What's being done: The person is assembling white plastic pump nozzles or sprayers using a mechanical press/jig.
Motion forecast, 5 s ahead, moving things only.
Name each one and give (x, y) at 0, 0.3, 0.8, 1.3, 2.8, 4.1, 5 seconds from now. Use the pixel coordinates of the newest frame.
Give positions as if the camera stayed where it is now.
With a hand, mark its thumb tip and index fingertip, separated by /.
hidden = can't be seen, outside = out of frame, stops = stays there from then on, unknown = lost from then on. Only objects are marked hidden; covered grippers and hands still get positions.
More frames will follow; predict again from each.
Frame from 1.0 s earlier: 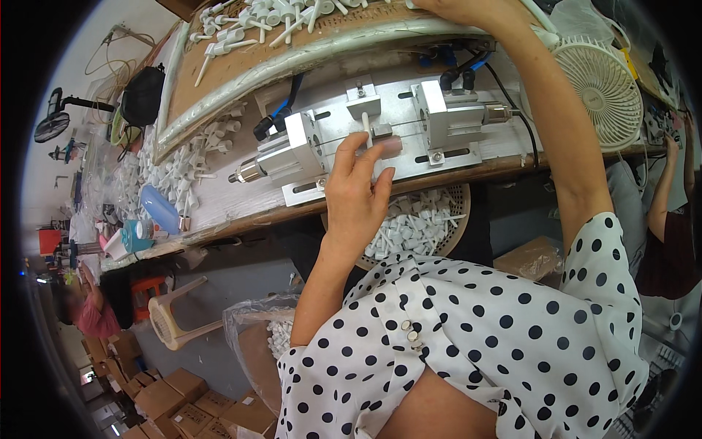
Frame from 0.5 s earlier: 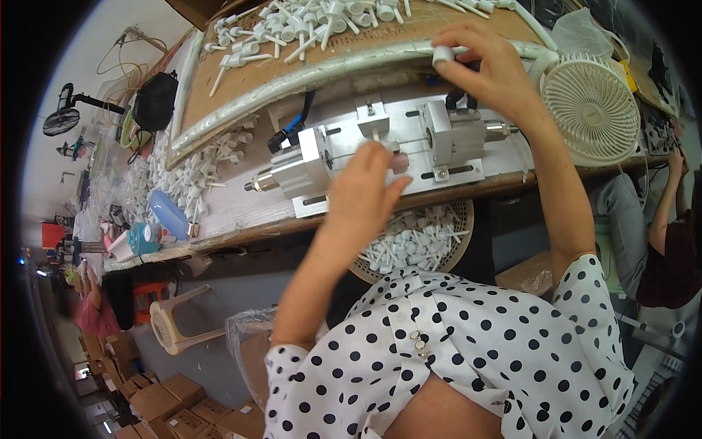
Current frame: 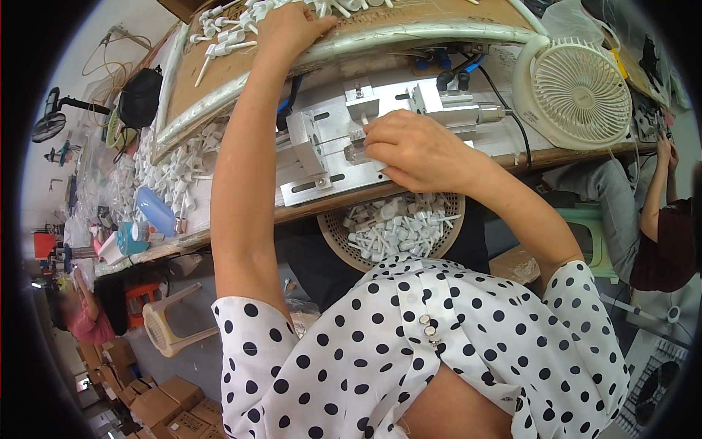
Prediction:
white plastic pump nozzle: (365, 123) (363, 124) (388, 185) hidden hidden hidden hidden
white plastic pump nozzle: hidden (336, 29) (339, 122) (369, 126) hidden hidden hidden
white plastic pump nozzle: hidden hidden hidden hidden hidden (430, 7) (366, 128)
left hand: (328, 22)/(299, 27) (312, 36)/(293, 35) (353, 143)/(342, 130) (392, 164)/(384, 147) (365, 175)/(368, 151) (281, 21)/(283, 12) (345, 185)/(345, 176)
right hand: (387, 166)/(377, 154) (383, 171)/(371, 157) outside outside outside outside/(429, 4) (380, 166)/(384, 157)

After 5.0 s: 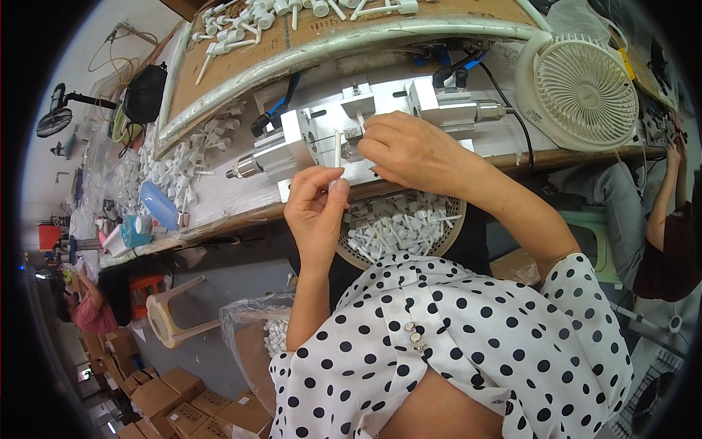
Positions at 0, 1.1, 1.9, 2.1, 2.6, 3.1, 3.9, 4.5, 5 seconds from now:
white plastic pump nozzle: (338, 160) (364, 122) hidden hidden hidden hidden hidden hidden hidden
white plastic pump nozzle: hidden (417, 22) (372, 141) (363, 167) hidden hidden hidden hidden hidden
white plastic pump nozzle: hidden hidden hidden hidden hidden outside (432, 137) (395, 144) (361, 120)
white plastic pump nozzle: hidden hidden hidden hidden hidden (286, 29) (363, 126) (360, 145) (325, 184)
left hand: (341, 180)/(341, 171) (385, 165)/(381, 141) (352, 222)/(342, 201) (318, 185)/(312, 170) (296, 151)/(296, 141) (289, 36)/(287, 19) (381, 161)/(375, 145) (375, 169)/(368, 155) (322, 202)/(319, 183)
right hand: (376, 162)/(380, 154) (430, 39)/(423, 29) (366, 168)/(361, 134) (349, 27)/(347, 4) (294, 12)/outside outside (446, 146)/(426, 122) (394, 173)/(386, 142) (371, 170)/(370, 150)

